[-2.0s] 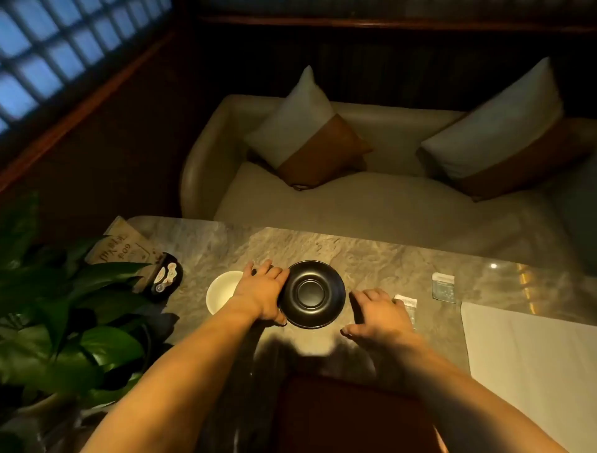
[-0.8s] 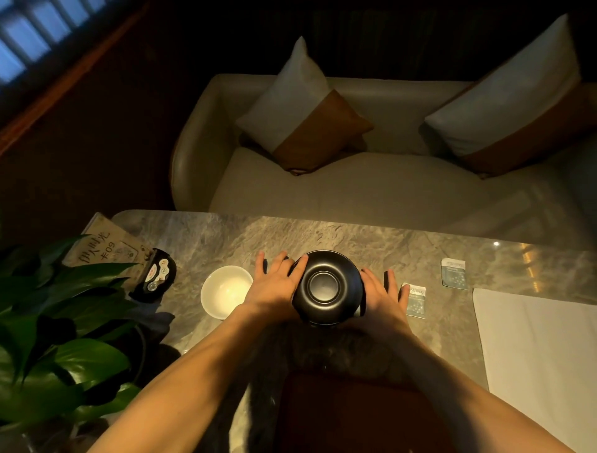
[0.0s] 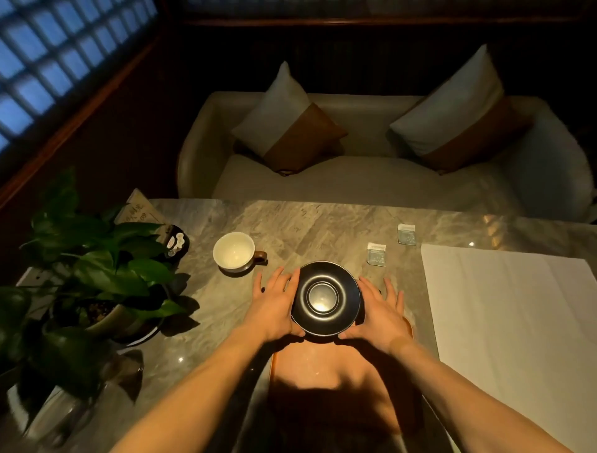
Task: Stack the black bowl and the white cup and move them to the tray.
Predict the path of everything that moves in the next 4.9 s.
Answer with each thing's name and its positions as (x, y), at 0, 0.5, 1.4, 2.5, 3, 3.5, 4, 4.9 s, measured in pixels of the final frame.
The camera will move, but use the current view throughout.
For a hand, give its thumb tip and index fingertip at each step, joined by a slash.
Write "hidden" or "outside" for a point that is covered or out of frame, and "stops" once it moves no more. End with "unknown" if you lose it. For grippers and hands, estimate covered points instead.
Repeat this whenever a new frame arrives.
shallow black bowl: (325, 298) (312, 361) stops
left hand: (307, 333)/(296, 266) (295, 402)/(281, 327) (302, 413)/(275, 346) (291, 397)/(273, 336) (295, 399)/(274, 338) (256, 342)/(248, 322) (233, 281)/(215, 259) (232, 277)/(227, 232)
right hand: (336, 335)/(355, 275) (323, 406)/(343, 334) (320, 414)/(345, 343) (314, 404)/(342, 342) (316, 404)/(343, 341) (320, 331)/(330, 312) (286, 272)/(290, 262) (263, 253)/(260, 249)

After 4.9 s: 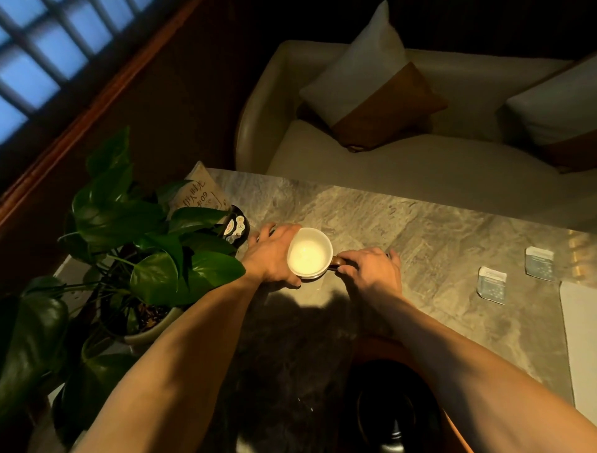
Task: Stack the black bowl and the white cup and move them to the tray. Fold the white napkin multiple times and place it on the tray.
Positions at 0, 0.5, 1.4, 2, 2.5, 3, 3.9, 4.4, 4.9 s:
white cup with brown handle: (310, 254) (325, 265) (394, 390) (402, 419) (399, 422) (396, 421) (389, 415) stops
left hand: (300, 285)/(298, 226) (317, 298)/(312, 240) (383, 439)/(382, 351) outside/(389, 376) outside/(384, 375) outside/(382, 375) outside outside outside
right hand: (342, 262)/(337, 255) (360, 273)/(353, 265) (442, 414)/(436, 393) (452, 444)/(444, 421) (449, 448)/(444, 423) (449, 451)/(448, 433) outside outside outside

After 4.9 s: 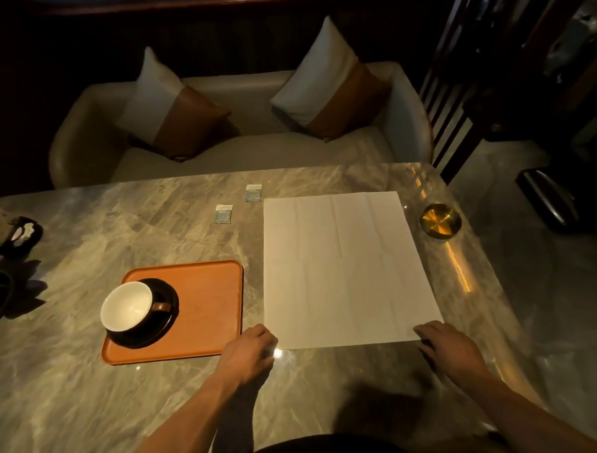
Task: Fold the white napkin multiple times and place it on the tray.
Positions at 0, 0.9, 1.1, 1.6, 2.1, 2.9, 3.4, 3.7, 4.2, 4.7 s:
white napkin: (343, 265) (340, 265) (340, 266) (343, 267) (340, 271) (341, 253) (338, 240) (336, 240) (336, 245) (334, 245)
left hand: (273, 353)/(276, 344) (270, 337)/(277, 328) (274, 334)/(277, 329) (275, 340)/(282, 329) (264, 336)/(265, 343) (259, 249)/(265, 254) (264, 205)/(268, 210) (265, 201)/(268, 208) (264, 205)/(264, 207) (261, 204)/(259, 207)
right hand: (418, 341)/(412, 325) (434, 346)/(431, 340) (434, 346)/(429, 339) (438, 334)/(431, 328) (443, 332)/(441, 335) (429, 240)/(427, 239) (414, 204)/(414, 205) (406, 196)/(406, 198) (398, 200)/(398, 201) (395, 201)/(396, 201)

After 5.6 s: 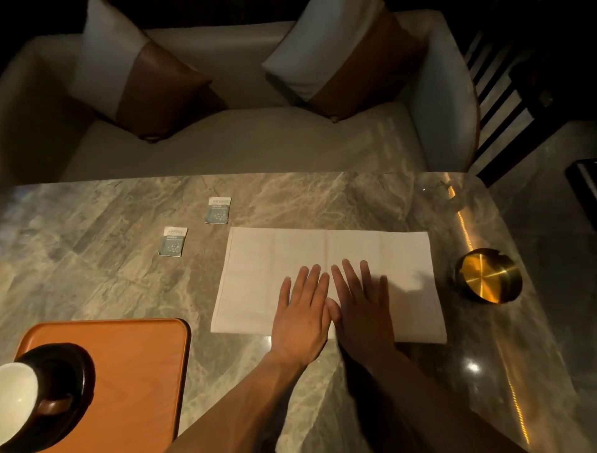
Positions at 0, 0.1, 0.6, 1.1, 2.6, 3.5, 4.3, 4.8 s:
white napkin: (327, 282) (327, 282) (327, 282) (327, 282) (326, 315) (377, 325) (382, 316) (378, 321)
left hand: (327, 302)/(323, 276) (324, 302)/(319, 276) (290, 307)/(282, 275) (269, 315)/(263, 282) (236, 317)/(224, 320) (332, 298)/(326, 306) (437, 309)/(428, 314) (424, 294)/(453, 290)
right hand: (331, 299)/(338, 272) (331, 299)/(339, 273) (368, 306)/(380, 276) (382, 317)/(397, 285) (428, 387)/(450, 342) (429, 386)/(450, 341) (433, 387)/(440, 347) (440, 366)/(449, 379)

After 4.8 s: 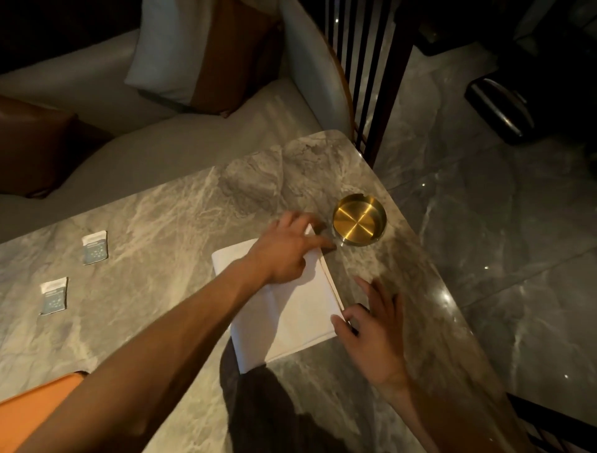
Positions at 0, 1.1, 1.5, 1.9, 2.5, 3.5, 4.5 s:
left hand: (302, 257)/(328, 244) (298, 230)/(294, 227) (304, 229)/(301, 228) (293, 238)/(289, 223) (273, 300)/(258, 276) (257, 276)/(235, 252) (242, 305)/(230, 282)
right hand: (334, 317)/(346, 326) (344, 320)/(352, 330) (344, 322)/(356, 332) (345, 324)/(359, 305) (282, 296)/(283, 266) (279, 267)/(286, 235) (296, 297)/(300, 259)

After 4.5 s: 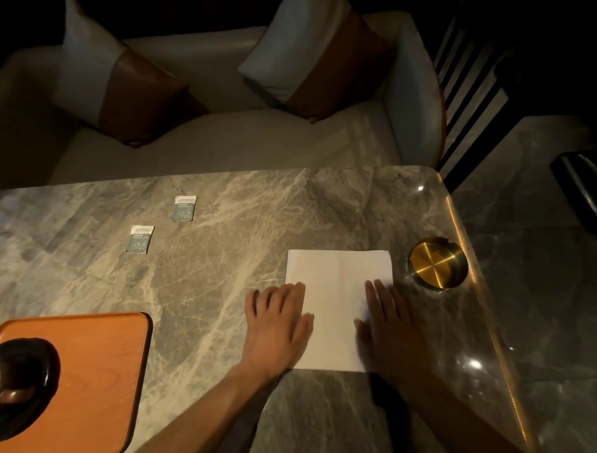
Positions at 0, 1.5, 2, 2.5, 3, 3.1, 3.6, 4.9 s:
white napkin: (339, 308) (340, 314) (340, 338) (339, 338) (338, 339) (338, 339) (338, 339) (339, 344)
left hand: (305, 307)/(297, 280) (298, 267)/(296, 259) (281, 336)/(282, 328) (282, 364)/(285, 351) (302, 353)/(305, 337) (329, 343)/(330, 321) (324, 338)/(311, 299) (293, 347)/(285, 343)
right hand: (356, 317)/(369, 282) (378, 278)/(377, 274) (393, 345)/(389, 338) (389, 379)/(387, 363) (367, 357)/(368, 338) (353, 342)/(357, 314) (348, 341)/(359, 307) (381, 372)/(403, 327)

